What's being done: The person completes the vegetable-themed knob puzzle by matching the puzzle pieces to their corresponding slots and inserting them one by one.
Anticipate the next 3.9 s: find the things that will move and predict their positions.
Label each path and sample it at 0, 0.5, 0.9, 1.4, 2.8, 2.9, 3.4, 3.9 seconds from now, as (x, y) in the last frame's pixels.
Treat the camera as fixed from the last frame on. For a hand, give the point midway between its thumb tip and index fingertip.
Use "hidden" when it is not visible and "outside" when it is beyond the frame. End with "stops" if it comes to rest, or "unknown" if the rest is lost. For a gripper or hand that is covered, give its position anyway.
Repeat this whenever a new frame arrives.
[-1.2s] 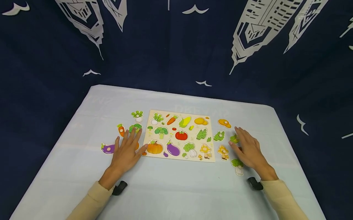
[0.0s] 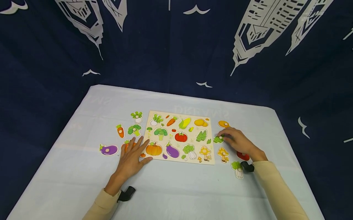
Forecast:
green pea pod puzzle piece: (219, 139) (218, 139) (219, 139) (217, 137) (201, 137) stops
right hand: (224, 137) (223, 139) (222, 138) (221, 136) (204, 137) (204, 137) (203, 136) (208, 134)

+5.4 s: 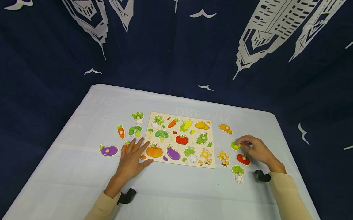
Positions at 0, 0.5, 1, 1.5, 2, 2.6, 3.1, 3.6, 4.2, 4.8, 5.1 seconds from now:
yellow corn puzzle piece: (237, 145) (237, 145) (237, 145) (237, 145) (235, 144) (229, 141) (222, 136) (213, 131) (201, 129) (193, 129) (190, 128)
right hand: (243, 146) (243, 146) (242, 146) (241, 146) (240, 145) (234, 141) (227, 136) (217, 132) (205, 128) (198, 127) (195, 127)

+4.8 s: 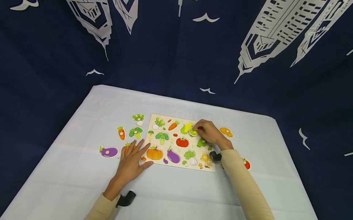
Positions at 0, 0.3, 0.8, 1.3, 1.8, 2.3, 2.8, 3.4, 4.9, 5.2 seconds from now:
yellow corn puzzle piece: (194, 131) (191, 130) (187, 129) stops
right hand: (198, 130) (195, 130) (192, 129) (189, 129) (188, 129) (189, 128) (193, 126) (203, 124) (231, 131) (231, 131)

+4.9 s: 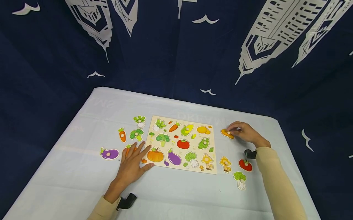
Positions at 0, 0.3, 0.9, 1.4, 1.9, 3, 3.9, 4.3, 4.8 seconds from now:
orange-brown potato puzzle piece: (228, 134) (227, 134) (228, 134) (228, 134) (226, 132) (208, 129) (203, 130) stops
right hand: (233, 132) (232, 132) (233, 135) (233, 135) (231, 133) (214, 130) (208, 131) (207, 129) (215, 130)

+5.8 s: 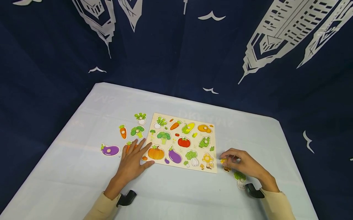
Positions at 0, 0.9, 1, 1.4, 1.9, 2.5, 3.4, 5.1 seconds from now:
yellow mushroom puzzle piece: (226, 164) (227, 164) (227, 164) (227, 163) (225, 162) (221, 160) (209, 160) (208, 160)
right hand: (226, 162) (230, 164) (230, 164) (229, 164) (228, 163) (224, 161) (212, 161) (221, 158)

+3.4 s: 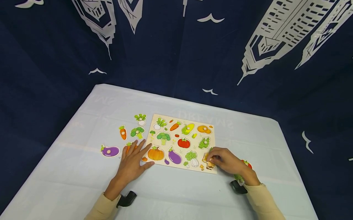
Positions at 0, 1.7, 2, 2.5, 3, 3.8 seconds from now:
right hand: (212, 161) (220, 158) (225, 159) (238, 160) (247, 164) (250, 166)

